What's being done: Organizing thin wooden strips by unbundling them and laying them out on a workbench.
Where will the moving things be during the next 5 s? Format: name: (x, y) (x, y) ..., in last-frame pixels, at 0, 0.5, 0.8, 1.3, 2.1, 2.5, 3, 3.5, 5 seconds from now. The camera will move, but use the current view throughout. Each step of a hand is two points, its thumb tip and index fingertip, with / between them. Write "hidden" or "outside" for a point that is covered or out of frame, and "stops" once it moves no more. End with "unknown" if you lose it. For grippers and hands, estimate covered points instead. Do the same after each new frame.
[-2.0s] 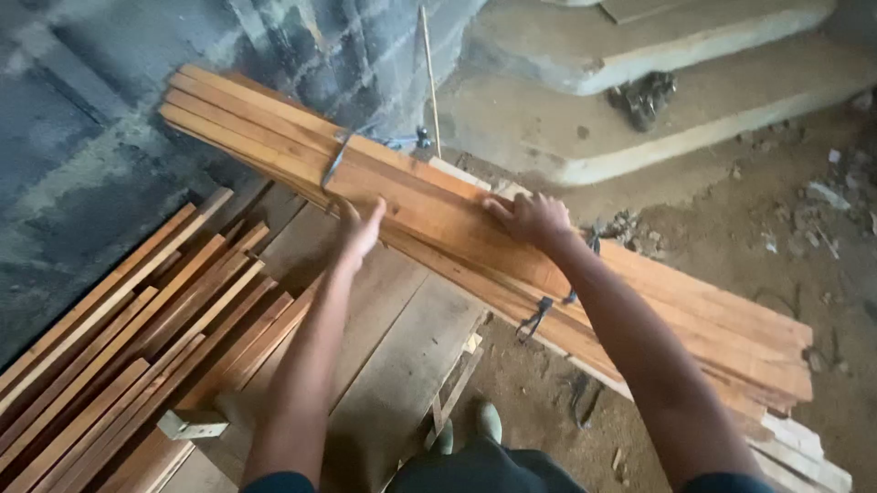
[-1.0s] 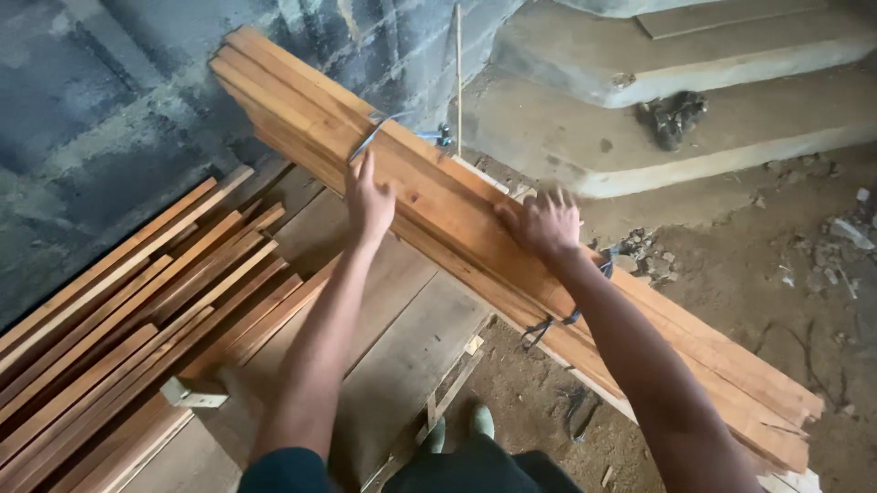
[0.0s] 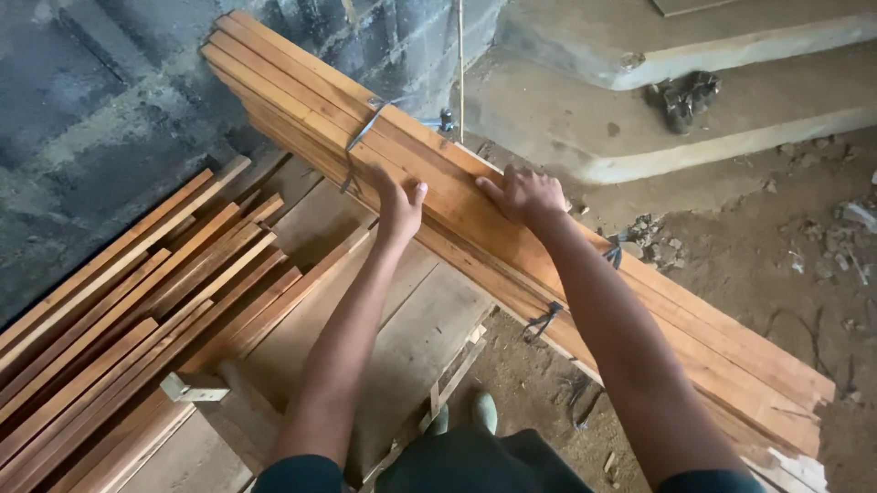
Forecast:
tied bundle of wooden strips: (466, 205) (476, 205) (475, 200) (481, 191) (514, 220) (514, 220) (514, 220) (514, 220) hidden
left hand: (424, 180)/(379, 160) (427, 185)/(406, 154) (429, 181)/(407, 150) (425, 182)/(412, 160) (308, 258)/(291, 240) (241, 463)/(210, 448) outside outside outside
right hand: (480, 181)/(513, 188) (493, 162)/(517, 189) (486, 163)/(513, 187) (479, 153)/(504, 167) (379, 210)/(385, 167) (298, 351)/(293, 309) (198, 472)/(189, 431) (141, 449)/(144, 412) (246, 368)/(262, 328)

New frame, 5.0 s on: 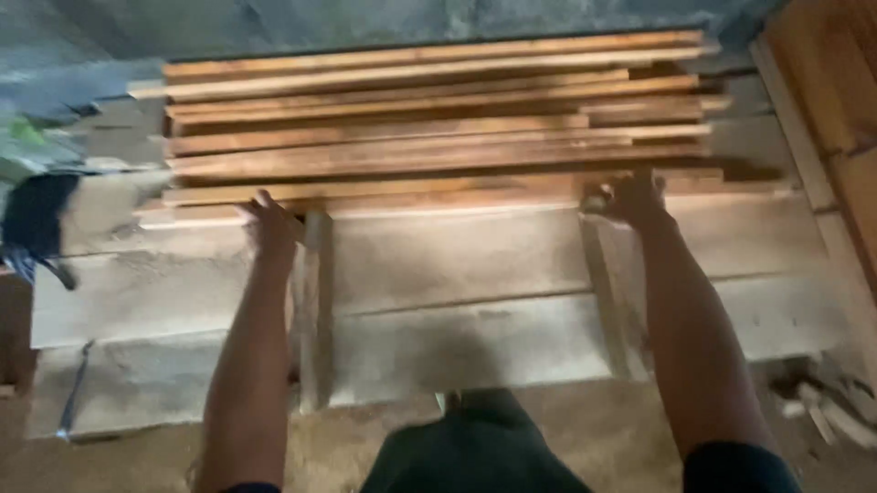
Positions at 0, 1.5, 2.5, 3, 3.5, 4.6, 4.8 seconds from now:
thin orange wooden strip: (445, 185) (445, 185) (445, 185) (437, 182) (442, 180) (444, 246) (439, 259)
left hand: (280, 213)/(262, 200) (288, 212)/(270, 196) (354, 188)/(346, 166) (362, 198)/(347, 173) (350, 193)/(341, 165) (374, 263)/(334, 252) (379, 276)/(351, 258)
right hand: (581, 207)/(605, 190) (585, 206)/(603, 181) (519, 176)/(524, 149) (517, 188)/(531, 165) (544, 182)/(545, 159) (541, 248)/(568, 226) (535, 266)/(556, 243)

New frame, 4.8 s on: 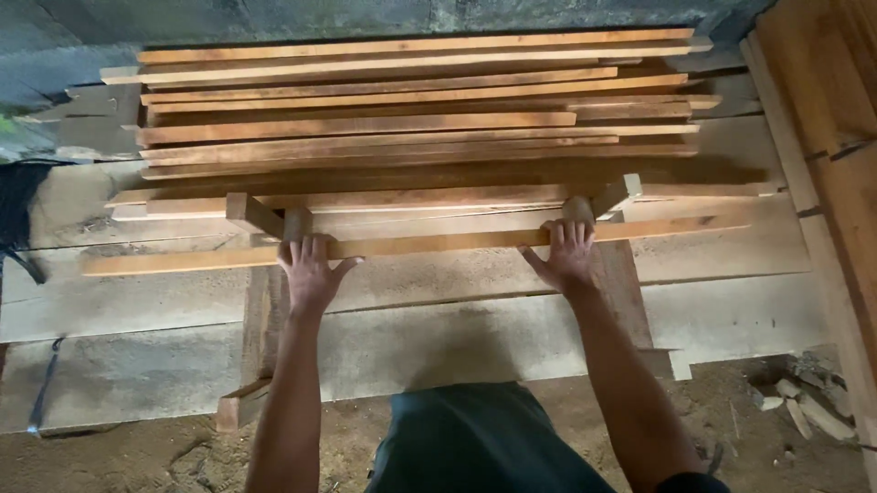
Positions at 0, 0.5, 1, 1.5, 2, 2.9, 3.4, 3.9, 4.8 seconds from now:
thin orange wooden strip: (425, 244) (434, 246) (443, 245) (438, 238) (432, 236) (428, 231) (419, 235) (429, 245) (434, 214)
left hand: (362, 261)/(333, 242) (364, 258)/(339, 246) (399, 256)/(382, 237) (401, 244)/(381, 232) (401, 243)/(381, 229) (395, 239)/(375, 227) (402, 236)/(393, 233) (349, 238)/(343, 233) (347, 232)/(340, 239)
right hand: (521, 251)/(543, 228) (518, 246)/(535, 238) (494, 254)/(509, 233) (491, 241)/(504, 230) (492, 237)/(504, 235) (469, 229)/(499, 221) (419, 232)/(428, 227) (513, 242)/(534, 231) (539, 209)/(549, 206)

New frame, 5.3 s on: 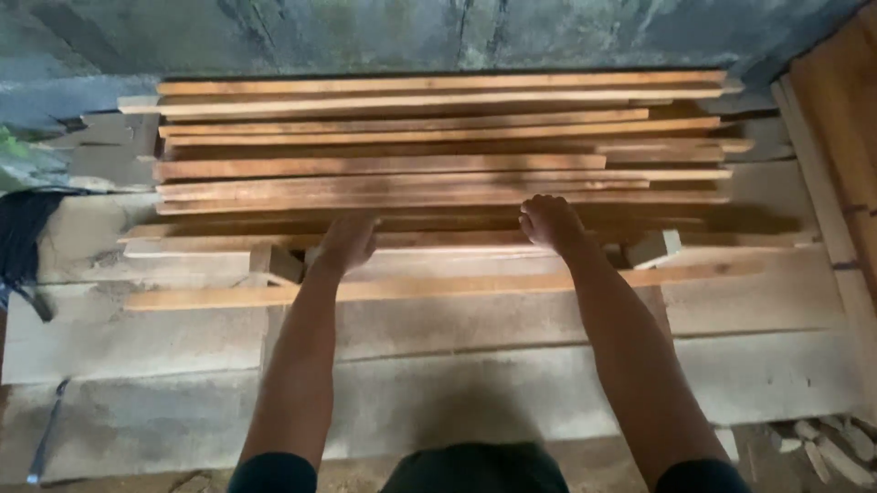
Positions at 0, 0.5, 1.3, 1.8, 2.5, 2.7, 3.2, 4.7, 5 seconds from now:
orange wooden strip with dark knots: (441, 84) (441, 84) (450, 104) (452, 109) (450, 134) (451, 131) (454, 147) (460, 210) (461, 264)
pale thin wooden strip: (441, 99) (441, 99) (450, 112) (452, 116) (455, 174) (448, 203) stops
left hand: (372, 238)/(374, 222) (351, 130)/(337, 101) (386, 93)/(360, 65) (388, 109)/(367, 83) (384, 162)/(364, 146) (380, 155)/(359, 130) (366, 162)/(357, 143) (377, 233)/(339, 207) (375, 282)/(338, 265)
right hand: (523, 221)/(529, 215) (543, 119)/(544, 90) (529, 83)/(547, 56) (534, 103)/(553, 75) (519, 151)/(538, 126) (521, 128)/(547, 105) (532, 139)/(542, 116) (554, 221)/(584, 187) (552, 275)/(580, 246)

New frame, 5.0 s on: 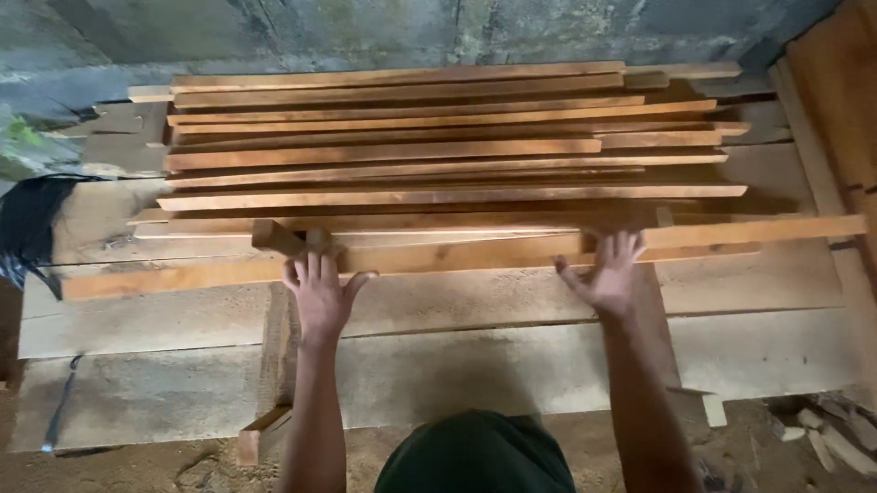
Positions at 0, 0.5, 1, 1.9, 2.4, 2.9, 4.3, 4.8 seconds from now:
orange wooden strip with dark knots: (466, 255) (472, 279) (471, 280) (469, 279) (460, 278) (452, 263) (439, 247) (439, 247)
left hand: (377, 273)/(339, 256) (388, 292)/(366, 269) (385, 287)/(368, 271) (388, 289)/(367, 269) (406, 284)/(389, 265) (423, 289)/(406, 274) (407, 249)/(396, 257) (402, 248)/(391, 259)
right hand: (559, 265)/(588, 236) (543, 283)/(554, 255) (550, 275)/(554, 254) (542, 278)/(550, 255) (509, 277)/(525, 258) (484, 291)/(506, 276) (480, 245)/(500, 259) (483, 236)/(502, 256)

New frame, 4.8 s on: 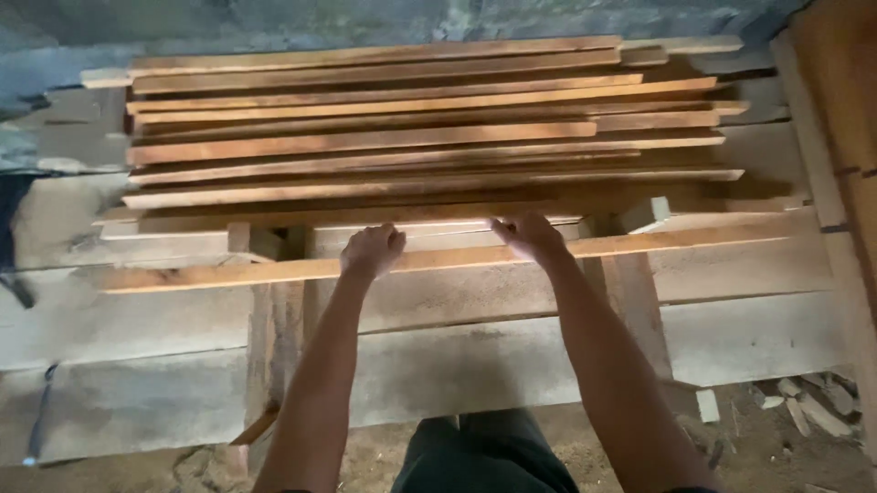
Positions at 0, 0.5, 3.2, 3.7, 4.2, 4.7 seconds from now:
pale thin wooden strip: (436, 183) (436, 183) (455, 269) (454, 262) (456, 268) (461, 255)
left hand: (403, 240)/(392, 250) (396, 226)/(396, 225) (363, 287)/(360, 272) (363, 284)/(367, 262) (359, 279)/(358, 263) (364, 275)/(357, 260)
right hand: (492, 228)/(512, 248) (499, 232)/(513, 234) (532, 271)/(534, 249) (535, 268)/(537, 247) (535, 259)/(540, 252) (533, 262)/(547, 253)

